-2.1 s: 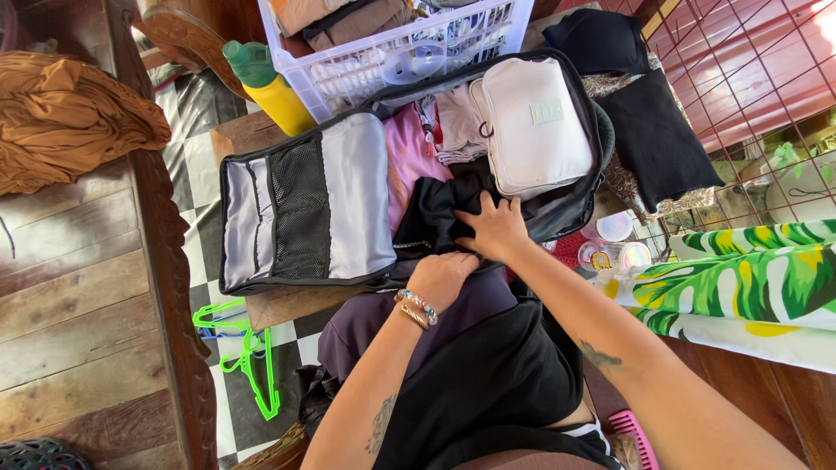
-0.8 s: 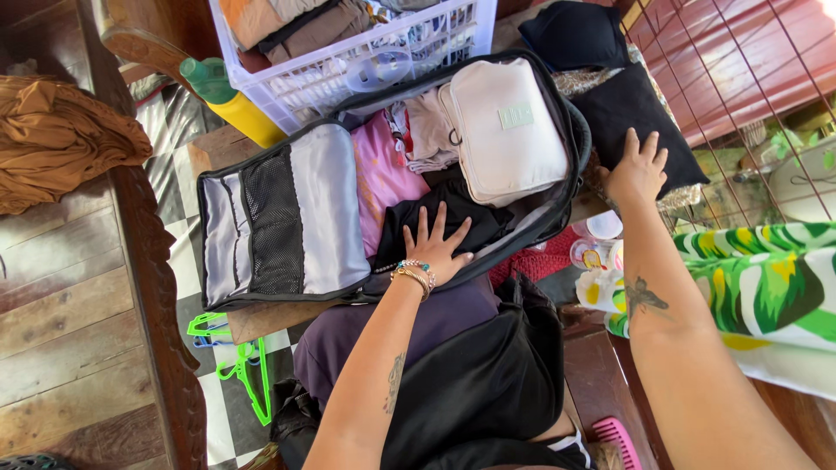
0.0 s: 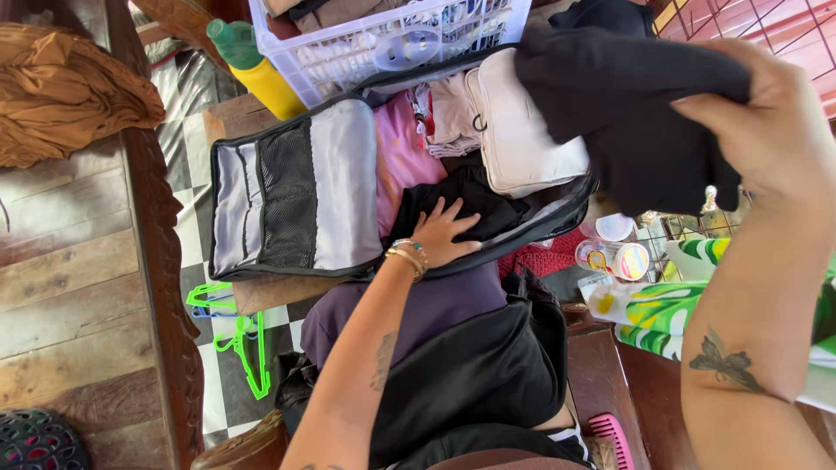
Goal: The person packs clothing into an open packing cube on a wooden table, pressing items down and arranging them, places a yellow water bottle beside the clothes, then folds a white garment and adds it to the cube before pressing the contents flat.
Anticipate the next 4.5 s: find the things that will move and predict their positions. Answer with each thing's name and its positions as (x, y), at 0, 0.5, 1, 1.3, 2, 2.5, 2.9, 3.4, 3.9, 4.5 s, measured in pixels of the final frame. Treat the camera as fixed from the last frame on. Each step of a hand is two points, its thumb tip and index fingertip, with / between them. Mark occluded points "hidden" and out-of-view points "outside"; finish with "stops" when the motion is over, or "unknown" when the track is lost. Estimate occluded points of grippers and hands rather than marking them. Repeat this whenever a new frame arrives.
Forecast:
folded black garment: (634, 115) (376, 242) (389, 258) (399, 239) (404, 232) (423, 220) (414, 213) (414, 213) (414, 213) hidden
brown and white patterned cloth: (652, 149) (652, 149) (652, 149) (652, 149) (652, 149) (652, 149) (655, 125) (659, 122) (611, 148) (432, 169)
left hand: (477, 247)/(477, 215) (374, 273)/(362, 241) (343, 244)/(332, 243) (343, 232)/(331, 232) (351, 230)/(336, 230) (462, 244)/(441, 199) (468, 246)/(439, 194) unknown
right hand: (682, 106)/(683, 61) (425, 235)/(393, 222) (401, 273)/(380, 245) (383, 259)/(366, 231) (403, 266)/(380, 228) (490, 222)/(482, 213) (609, 185)/(650, 138) (682, 144)/(703, 115) (705, 109)/(719, 58) (463, 190)/(434, 159)

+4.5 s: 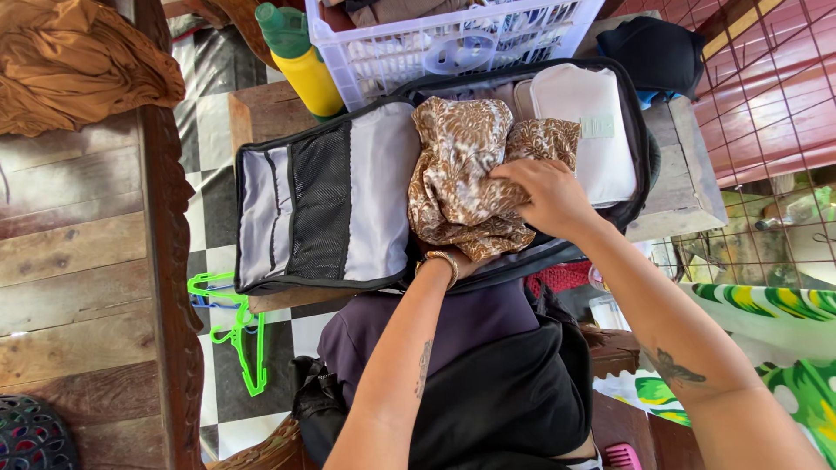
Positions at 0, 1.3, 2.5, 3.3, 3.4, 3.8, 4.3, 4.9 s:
brown and white patterned cloth: (477, 176) (462, 187) (469, 206) (452, 214) (462, 218) (471, 223) stops
dark navy cap: (653, 55) (653, 55) (653, 55) (653, 55) (653, 55) (657, 50) (648, 50) outside
blue striped beanie: (657, 98) (657, 98) (657, 98) (657, 98) (657, 98) (652, 79) (610, 45) outside
left hand: (492, 253)/(481, 234) (424, 197)/(433, 194) (397, 219)/(378, 224) (512, 195)/(504, 161) (508, 195)/(499, 162) (516, 187)/(508, 153) (514, 176)/(506, 142) (510, 179)/(500, 143)
right hand: (515, 203)/(491, 168) (493, 217)/(544, 168) (408, 266)/(393, 242) (480, 208)/(480, 168) (492, 211)/(486, 195) (639, 89)/(655, 59) (623, 91)/(674, 34) (615, 48)/(647, 8)

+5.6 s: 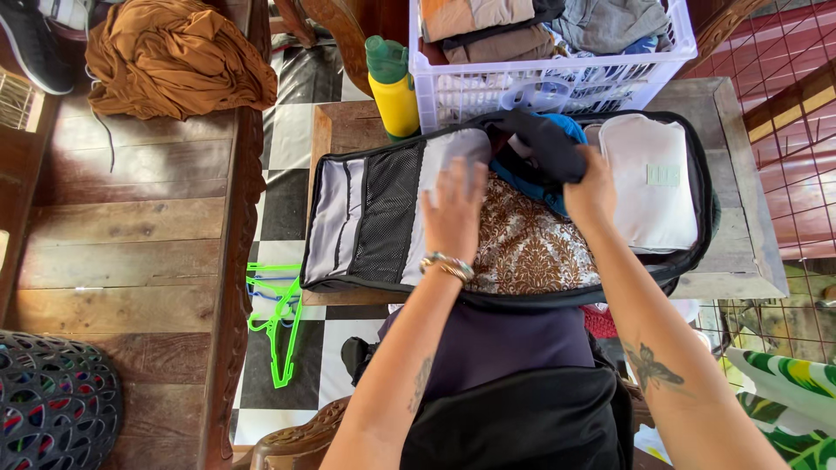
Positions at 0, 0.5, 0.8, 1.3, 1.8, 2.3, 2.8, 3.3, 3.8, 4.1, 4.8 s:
dark navy cap: (542, 146) (471, 160) (464, 190) (454, 201) (470, 186) (485, 172) stops
blue striped beanie: (555, 150) (535, 159) (535, 159) (535, 159) (535, 159) (541, 139) (521, 180) (523, 165) (521, 167) (535, 164) (535, 164)
black packing bag with grey lining: (507, 209) (489, 205) (483, 209) (478, 203) (479, 220) (480, 202) (488, 210) (491, 209) (494, 211) (494, 201) (494, 201)
left hand: (471, 207)/(470, 168) (424, 194)/(406, 186) (421, 199)/(401, 182) (426, 195)/(410, 192) (444, 216)/(432, 209) (444, 207)/(430, 202) (450, 213)/(436, 208) (450, 213)/(436, 207) (465, 216)/(449, 194) (542, 228)/(527, 189) (544, 291)/(525, 216)
right hand: (571, 174)/(576, 145) (511, 204)/(498, 159) (484, 243)/(479, 182) (447, 217)/(454, 182) (451, 180)/(453, 167) (494, 187)/(495, 144) (549, 203)/(529, 205) (516, 180)/(528, 157) (501, 190)/(514, 149) (521, 245)/(525, 203) (554, 299)/(559, 252)

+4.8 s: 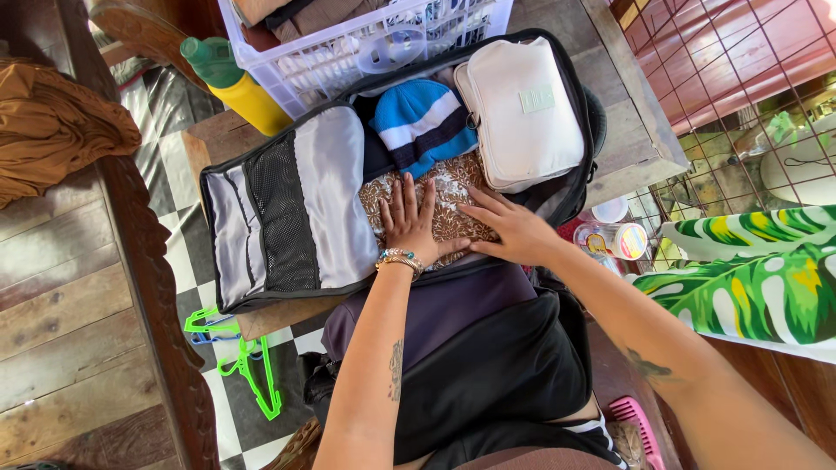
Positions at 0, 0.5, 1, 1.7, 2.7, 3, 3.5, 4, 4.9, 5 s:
yellow bottle with green cap: (240, 90) (240, 90) (240, 90) (240, 90) (240, 90) (210, 114) (349, 98) (482, 221) (508, 206) (510, 206)
black packing bag with grey lining: (395, 176) (399, 183) (402, 189) (402, 189) (402, 189) (402, 189) (402, 189) (419, 193) stops
left hand: (467, 243)/(427, 178) (469, 252)/(431, 181) (462, 250)/(430, 178) (465, 254)/(425, 183) (464, 253)/(428, 192) (460, 244)/(431, 193) (468, 251)/(438, 195) (415, 293)/(410, 290) (474, 258)/(454, 202) (475, 255)/(457, 201)
right hand: (476, 247)/(467, 202) (558, 238)/(566, 226) (411, 128)/(407, 104) outside (179, 92)/(124, 15) (205, 108)/(185, 101) (402, 116)/(415, 59) (530, 219)/(539, 190) (559, 174)/(586, 161) (560, 173)/(586, 166)

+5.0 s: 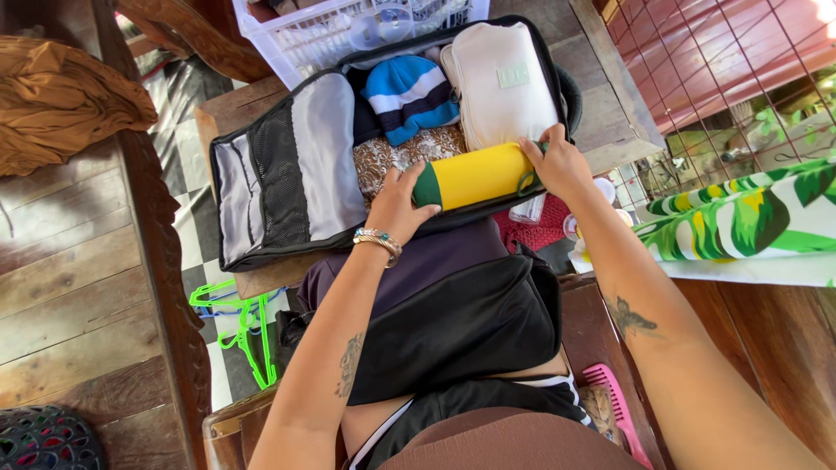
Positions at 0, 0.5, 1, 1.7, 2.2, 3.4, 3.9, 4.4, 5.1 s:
yellow bottle with green cap: (478, 175) (484, 148) (465, 156) (481, 180) (495, 169) (492, 172) (493, 163) (492, 174) (492, 178)
left hand: (437, 211)/(421, 159) (451, 198)/(417, 161) (494, 220)/(486, 189) (499, 207)/(495, 188) (521, 206)/(517, 194) (445, 221)/(441, 217) (438, 203)/(432, 192) (457, 219)/(460, 176) (435, 192)/(428, 162)
right hand: (524, 143)/(551, 138) (539, 114)/(563, 91) (459, 178)/(459, 121) (444, 212)/(402, 189) (453, 203)/(416, 192) (469, 206)/(453, 161) (552, 185)/(552, 173) (555, 183)/(556, 172) (519, 178)/(524, 161)

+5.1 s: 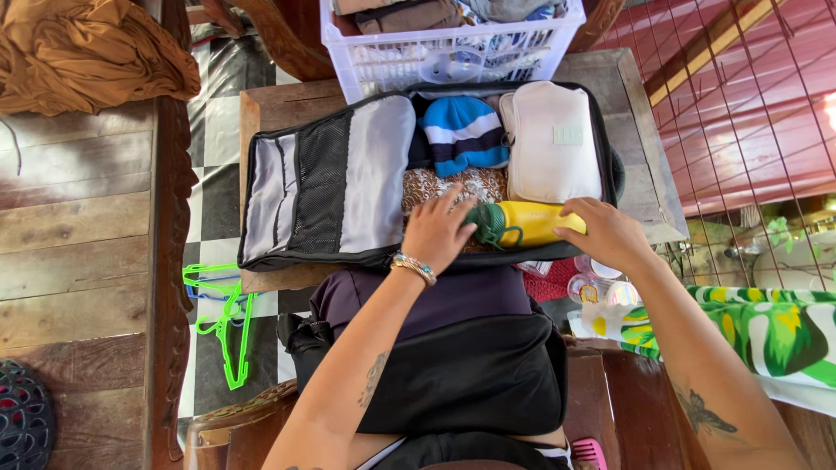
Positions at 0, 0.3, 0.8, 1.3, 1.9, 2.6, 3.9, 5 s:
yellow bottle with green cap: (526, 223) (550, 233) stops
white printed baby garment: hidden hidden outside outside (470, 158) (471, 231) (420, 209) (461, 133)
left hand: (470, 227)/(470, 196) (457, 210)/(439, 169) (453, 217)/(436, 174) unknown
right hand: (557, 232)/(565, 216) (464, 190)/(467, 170) (382, 31)/outside outside (526, 124)/(508, 115) (603, 170)/(573, 175) (437, 185)/(454, 167) (517, 165)/(522, 165)

